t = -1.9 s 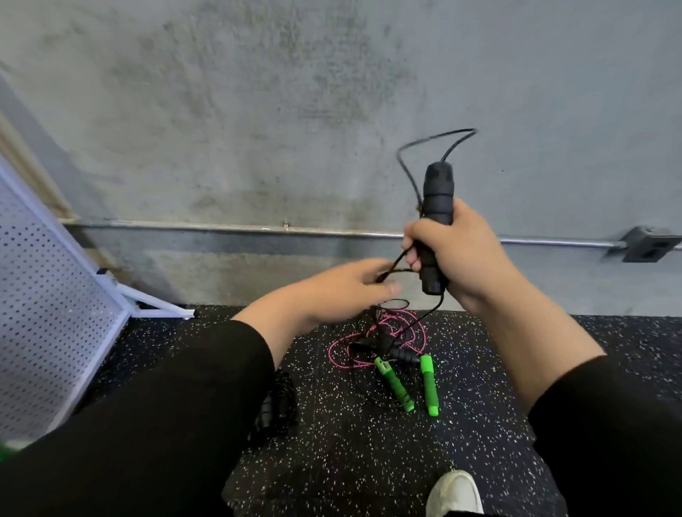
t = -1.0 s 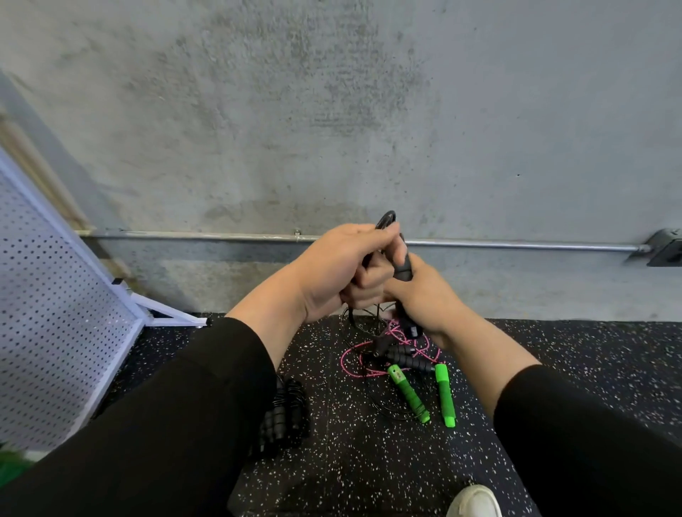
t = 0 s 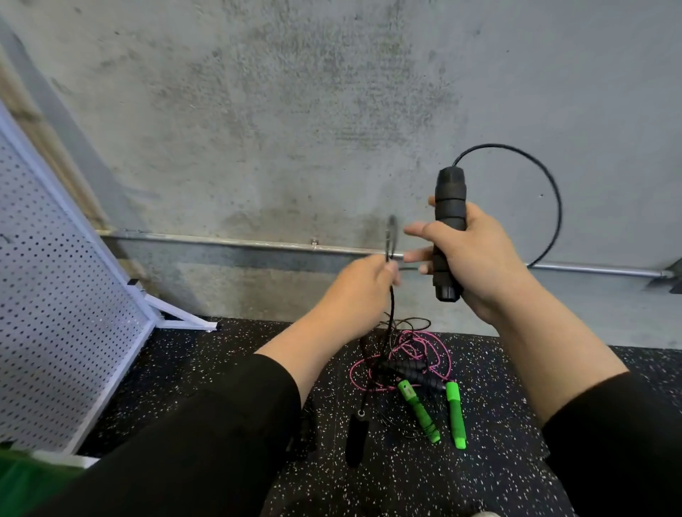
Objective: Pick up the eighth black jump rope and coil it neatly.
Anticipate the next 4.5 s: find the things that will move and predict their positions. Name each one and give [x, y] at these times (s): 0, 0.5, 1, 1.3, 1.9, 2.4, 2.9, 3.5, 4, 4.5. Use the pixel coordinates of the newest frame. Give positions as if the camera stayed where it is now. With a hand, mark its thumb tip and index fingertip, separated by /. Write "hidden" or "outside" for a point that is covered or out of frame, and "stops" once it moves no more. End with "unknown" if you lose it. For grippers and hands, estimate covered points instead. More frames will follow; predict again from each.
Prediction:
black jump rope with foam handles: [449, 232] [431, 247] [486, 201] [436, 261] [399, 297] [414, 281] [427, 258] [384, 285] [404, 276] [412, 273]
left hand: [391, 262]/[395, 285] [375, 266]/[385, 267] [408, 310]/[400, 322] [374, 283]/[373, 282] [379, 252]/[385, 257] [335, 206]/[367, 233] [388, 263]/[391, 285] [387, 253]/[378, 280] [384, 254]/[378, 268] [394, 250]/[377, 265]
right hand: [413, 227]/[423, 213] [406, 250]/[409, 229] [454, 187]/[461, 174] [414, 259]/[420, 261] [379, 306]/[381, 302] [416, 292]/[384, 276] [414, 274]/[411, 267] [396, 305]/[376, 268] [400, 264]/[405, 253] [430, 240]/[418, 259]

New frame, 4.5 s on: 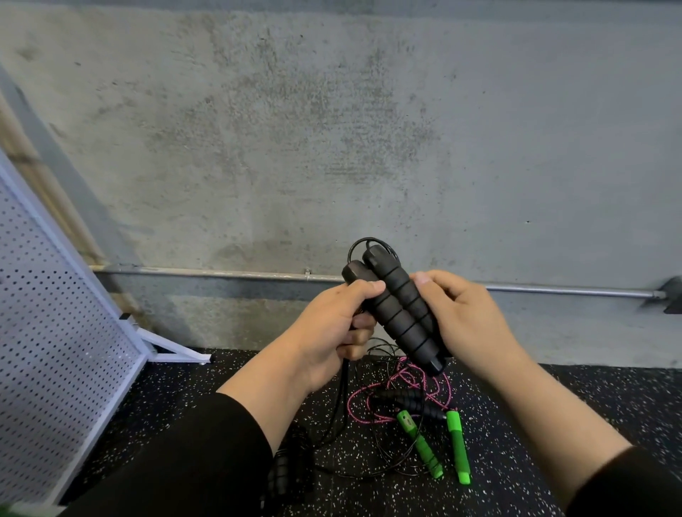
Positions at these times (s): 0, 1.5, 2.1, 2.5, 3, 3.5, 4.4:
black jump rope with foam handles: [399, 309] [405, 298] [385, 290] [401, 303] [378, 308] [390, 298] [368, 295]
left hand: [380, 286]/[363, 303] [374, 278]/[386, 313] [365, 272]/[363, 296] [367, 270]/[362, 294] [361, 268]/[365, 303] [363, 263]/[362, 289] [358, 266]/[359, 293]
right hand: [416, 275]/[404, 295] [395, 287]/[398, 283] [376, 304]/[385, 259] [407, 328]/[385, 301] [385, 338]/[365, 287] [405, 311]/[381, 311] [371, 307]/[374, 268]

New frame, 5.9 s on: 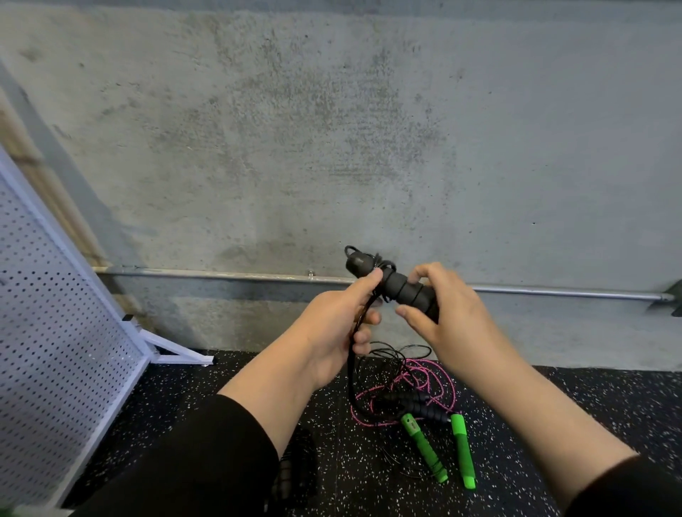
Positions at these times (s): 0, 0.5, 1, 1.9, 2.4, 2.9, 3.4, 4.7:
black jump rope with foam handles: [397, 287] [397, 292] [420, 267] [377, 290] [412, 258] [394, 281] [400, 267] [411, 257]
left hand: [382, 274]/[387, 299] [382, 275]/[374, 296] [379, 285]/[390, 296] [376, 268]/[370, 295] [391, 264]/[397, 291] [380, 273]/[369, 295] [380, 279]/[388, 294] [383, 275]/[390, 297]
right hand: [395, 311]/[407, 286] [427, 278]/[385, 304] [428, 289]/[424, 271] [381, 304]/[393, 272] [414, 298]/[427, 264] [425, 279]/[402, 289] [429, 274]/[414, 268] [433, 267]/[417, 265]

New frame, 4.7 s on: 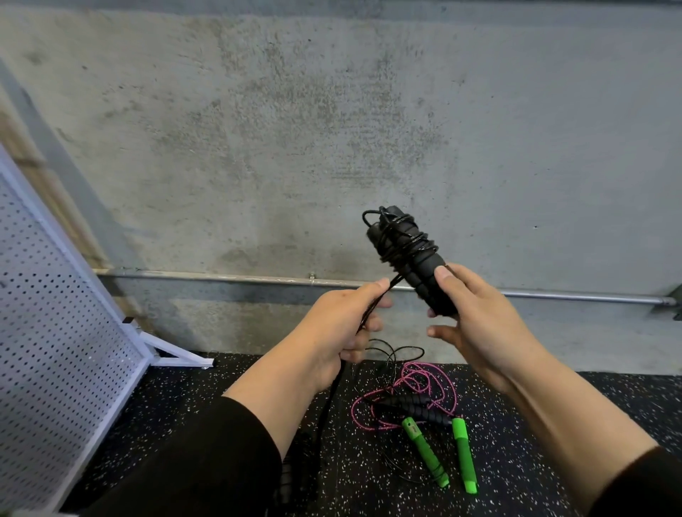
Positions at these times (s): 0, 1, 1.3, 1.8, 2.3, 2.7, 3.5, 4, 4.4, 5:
black jump rope with foam handles: [413, 261] [399, 287] [412, 270] [394, 289] [409, 271] [390, 288] [400, 280] [407, 286] [415, 270] [404, 299]
left hand: [385, 278]/[392, 301] [386, 270]/[379, 301] [383, 268]/[389, 297] [390, 270]/[381, 298] [389, 269]/[393, 297] [384, 264]/[383, 300] [392, 272]/[387, 295] [395, 274]/[385, 298] [387, 267]/[396, 299] [396, 281]/[384, 304]
right hand: [436, 271]/[420, 269] [425, 280]/[389, 300] [428, 280]/[420, 271] [414, 280]/[403, 284] [433, 272]/[413, 272] [391, 312]/[394, 270] [396, 304]/[411, 276] [436, 271]/[402, 295] [429, 278]/[429, 261] [400, 318]/[402, 287]

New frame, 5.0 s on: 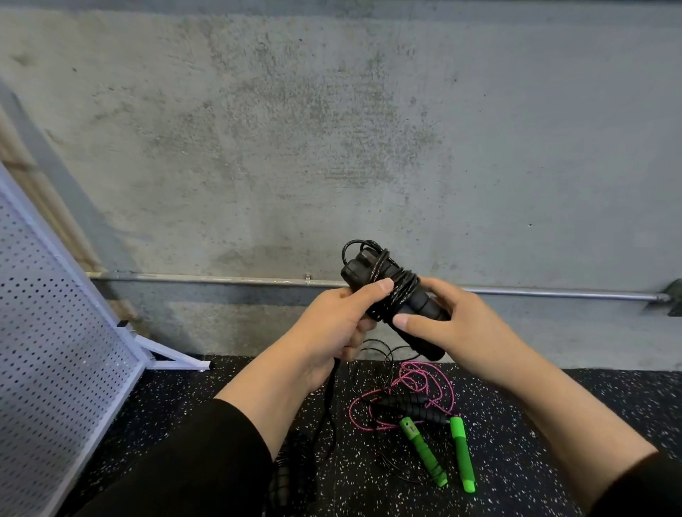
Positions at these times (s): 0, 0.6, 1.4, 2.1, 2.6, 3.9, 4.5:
black jump rope with foam handles: [397, 300] [406, 298] [393, 300] [409, 303] [411, 289] [407, 306] [414, 309]
left hand: [389, 281]/[378, 304] [383, 280]/[372, 306] [385, 279]/[383, 310] [389, 279]/[382, 312] [381, 303]/[387, 306] [366, 266]/[368, 242] [370, 276]/[377, 261]
right hand: [394, 319]/[395, 287] [429, 272]/[412, 280] [378, 321]/[396, 278] [403, 287]/[424, 276] [391, 300]/[408, 257] [401, 288]/[400, 264] [409, 286]/[397, 271]

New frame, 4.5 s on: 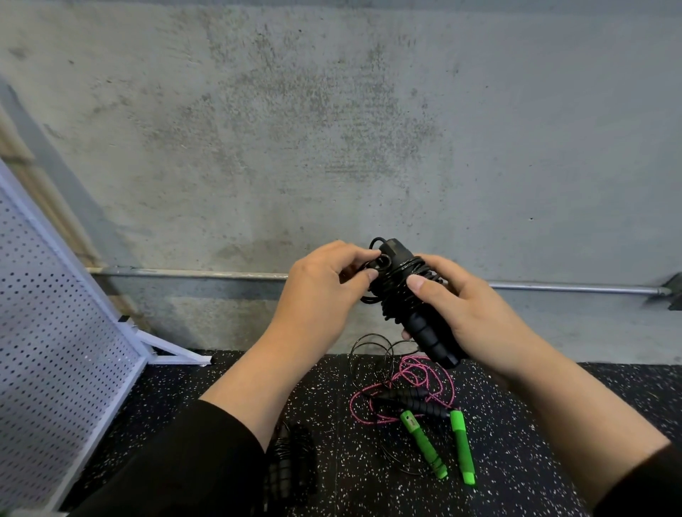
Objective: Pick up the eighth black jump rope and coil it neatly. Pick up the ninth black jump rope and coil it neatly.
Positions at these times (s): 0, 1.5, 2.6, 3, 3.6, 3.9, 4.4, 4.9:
black jump rope with foam handles: [415, 302] [420, 307] [349, 335] [327, 370] [334, 447] [329, 443] [332, 468] [332, 468]
left hand: [371, 269]/[378, 254] [374, 280]/[391, 253] [322, 287]/[332, 299] [309, 315]/[316, 326] [320, 435]/[332, 430] [327, 448]/[328, 438] [339, 415]/[340, 409] [359, 389]/[360, 386]
right hand: [410, 279]/[398, 264] [413, 274]/[396, 265] [364, 298]/[361, 306] [322, 359]/[343, 340] [328, 448]/[347, 440] [331, 459]/[337, 447] [379, 416]/[385, 408] [411, 408]/[403, 384]

